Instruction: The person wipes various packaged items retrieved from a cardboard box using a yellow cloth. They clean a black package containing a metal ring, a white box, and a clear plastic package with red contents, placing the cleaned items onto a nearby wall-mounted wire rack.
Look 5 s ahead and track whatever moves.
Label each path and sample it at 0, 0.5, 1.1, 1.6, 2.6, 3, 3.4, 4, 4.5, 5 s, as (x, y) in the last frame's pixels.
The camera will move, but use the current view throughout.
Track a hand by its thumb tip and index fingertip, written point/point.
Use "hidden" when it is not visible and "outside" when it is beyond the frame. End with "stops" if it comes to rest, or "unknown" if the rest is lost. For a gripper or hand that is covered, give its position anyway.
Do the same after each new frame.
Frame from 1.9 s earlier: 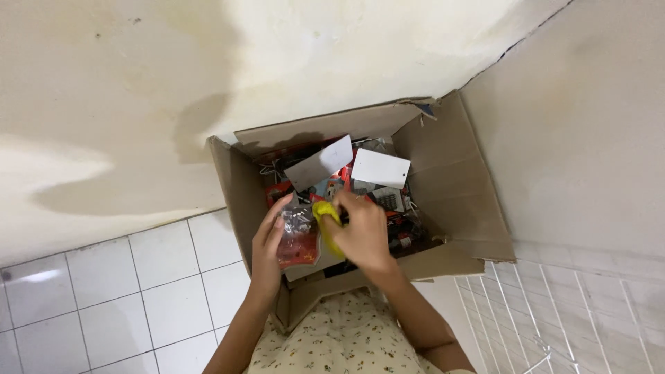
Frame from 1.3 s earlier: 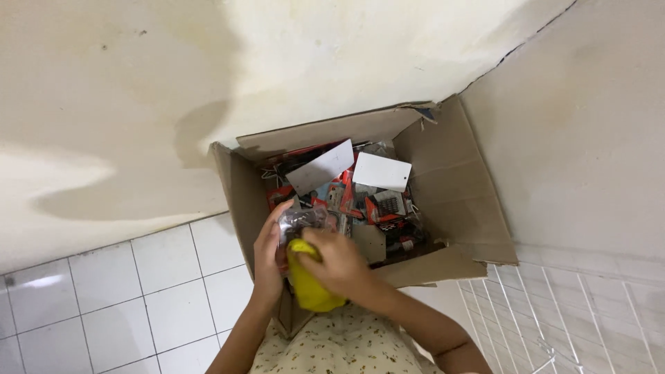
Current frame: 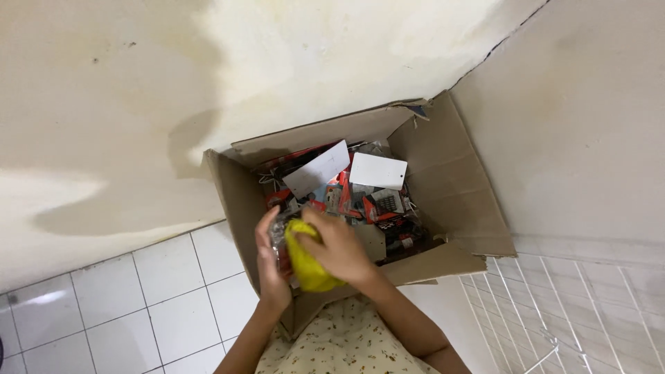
clear plastic package with red rollers: (283, 241) (284, 238) (278, 233) (286, 253) (301, 238) (300, 242) (300, 244) (300, 238) (305, 250) (305, 246)
yellow cloth: (309, 258) (317, 256) (299, 281) (294, 230) (320, 262) (330, 221) (328, 219) (308, 265) (326, 226) (329, 226)
left hand: (260, 246)/(277, 209) (250, 252)/(270, 215) (242, 249)/(260, 213) (253, 242)/(279, 206) (282, 223)/(289, 200) (285, 222)/(290, 197) (281, 225)/(287, 199) (280, 226)/(288, 201) (288, 229)/(296, 202) (288, 224)/(302, 205)
right hand: (300, 233)/(311, 229) (308, 237)/(316, 229) (299, 290)/(285, 263) (296, 249)/(289, 226) (334, 280)/(312, 272) (334, 243)/(322, 223) (328, 236)/(322, 219) (310, 273)/(309, 259) (322, 241)/(318, 226) (329, 241)/(324, 223)

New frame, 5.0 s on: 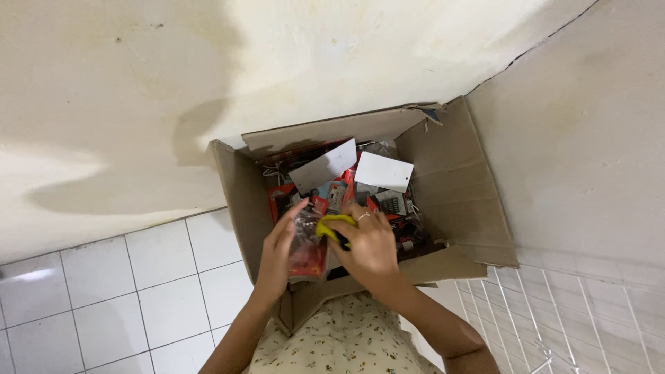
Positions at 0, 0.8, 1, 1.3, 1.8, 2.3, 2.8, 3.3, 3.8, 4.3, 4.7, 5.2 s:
clear plastic package with red rollers: (308, 245) (308, 232) (307, 250) (300, 233) (298, 238) (307, 256) (297, 240) (299, 232) (299, 232) (306, 232) (314, 254) (299, 239)
yellow cloth: (332, 226) (304, 251) (311, 217) (301, 265) (312, 261) (313, 227) (328, 233) (301, 255) (299, 255) (314, 255) (331, 229) (314, 267)
left hand: (292, 222)/(307, 203) (270, 224)/(308, 204) (273, 223)/(304, 203) (266, 221)/(291, 200) (272, 222)/(288, 203) (289, 226)/(305, 209) (278, 225)/(286, 205) (264, 231)/(291, 208) (271, 226)/(297, 203) (286, 223)/(300, 206) (304, 228)/(315, 211) (276, 223)/(288, 205)
right hand: (332, 241)/(328, 223) (301, 258)/(297, 250) (308, 230)/(304, 213) (297, 274)/(296, 262) (314, 274)/(311, 259) (309, 235)/(311, 223) (324, 249)/(318, 236) (301, 264)/(297, 255) (295, 271)/(295, 258) (310, 266)/(307, 256) (329, 239)/(326, 224) (314, 278)/(304, 265)

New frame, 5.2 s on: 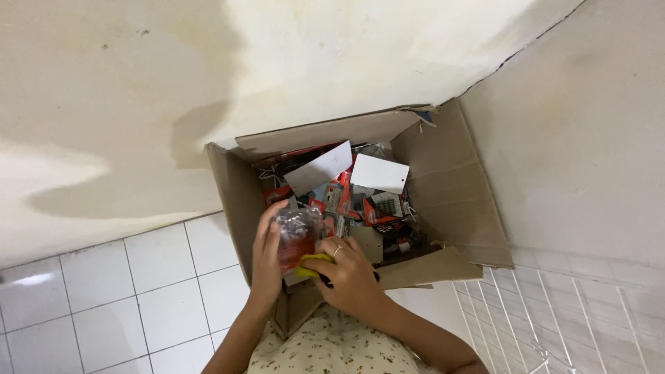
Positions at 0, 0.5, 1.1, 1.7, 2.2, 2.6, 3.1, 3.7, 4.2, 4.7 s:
clear plastic package with red rollers: (298, 238) (303, 235) (280, 239) (266, 237) (275, 243) (279, 247) (282, 243) (284, 248) (292, 260) (291, 257)
yellow cloth: (313, 266) (339, 241) (297, 279) (290, 254) (303, 225) (290, 245) (293, 259) (299, 254) (292, 235) (299, 235)
left hand: (274, 223)/(286, 204) (282, 231)/(291, 207) (273, 254)/(254, 196) (229, 232)/(258, 197) (242, 227)/(275, 195) (256, 222)/(290, 202) (255, 220)/(298, 200) (252, 218)/(298, 198) (262, 218)/(301, 203) (263, 221)/(298, 203)
right hand: (313, 278)/(303, 265) (329, 238)/(331, 222) (299, 284)/(299, 273) (288, 266)/(288, 254) (303, 221)/(296, 204) (289, 263)/(281, 250) (295, 269)/(285, 258) (294, 261)/(291, 253) (292, 245)/(287, 230) (301, 235)/(298, 218)

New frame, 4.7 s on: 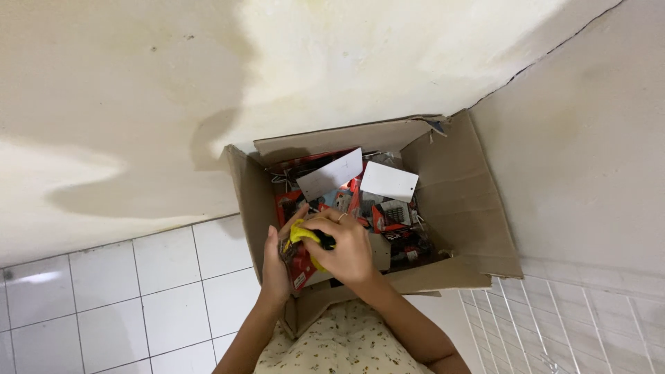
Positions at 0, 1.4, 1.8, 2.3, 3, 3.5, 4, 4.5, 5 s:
clear plastic package with red rollers: (297, 260) (280, 245) (279, 242) (287, 230) (293, 256) (275, 246) (281, 238) (293, 238) (288, 244)
yellow cloth: (306, 238) (325, 245) (293, 276) (278, 262) (293, 232) (295, 263) (292, 254) (295, 258) (313, 246)
left hand: (271, 223)/(306, 207) (244, 228)/(274, 197) (232, 236)/(265, 200) (232, 250)/(276, 199) (286, 237)/(287, 197) (246, 239)/(265, 199) (257, 233)/(278, 197) (271, 230)/(293, 200) (262, 233)/(284, 197)
right hand: (308, 238)/(306, 222) (323, 254)/(323, 241) (288, 288)/(283, 272) (275, 269)/(271, 254) (298, 240)/(293, 228) (305, 263)/(297, 256) (301, 266)/(288, 251) (294, 277)/(289, 268) (307, 257)/(304, 250)

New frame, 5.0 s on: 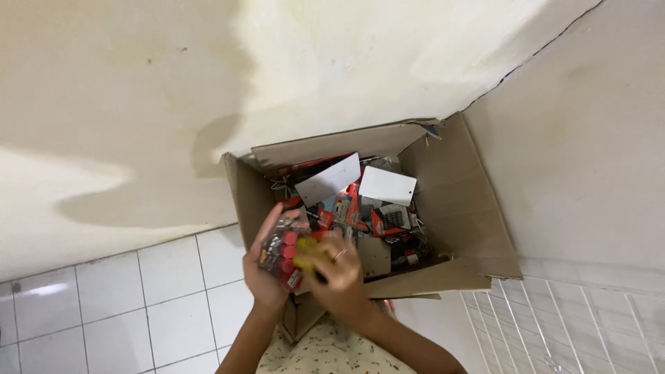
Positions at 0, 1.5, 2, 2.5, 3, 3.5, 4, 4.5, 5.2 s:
clear plastic package with red rollers: (284, 252) (396, 327) outside outside outside hidden hidden hidden hidden
yellow cloth: (310, 253) (364, 208) stops
right hand: (303, 265)/(300, 258) (412, 353)/(408, 352) outside outside outside unknown

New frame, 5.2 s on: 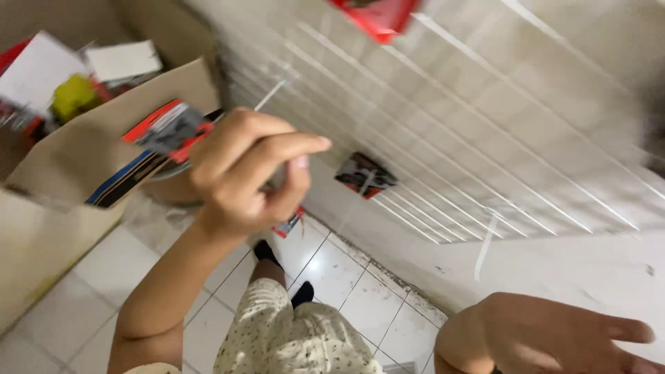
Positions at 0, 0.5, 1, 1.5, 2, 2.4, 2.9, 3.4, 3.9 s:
yellow cloth: (75, 98) (75, 98) (75, 98) (75, 98) (75, 98) (75, 98) (75, 98) (50, 90) outside
red and gray Yamaha brake pad package: (169, 131) (169, 131) hidden hidden hidden outside outside outside outside
left hand: (292, 143)/(314, 141) outside outside outside outside/(1, 101) outside/(4, 111) outside outside outside
right hand: outside (231, 230)/(250, 208) (97, 86)/(82, 85) (123, 138)/(110, 130) (110, 150)/(112, 145) outside outside (25, 91)/(12, 80) outside

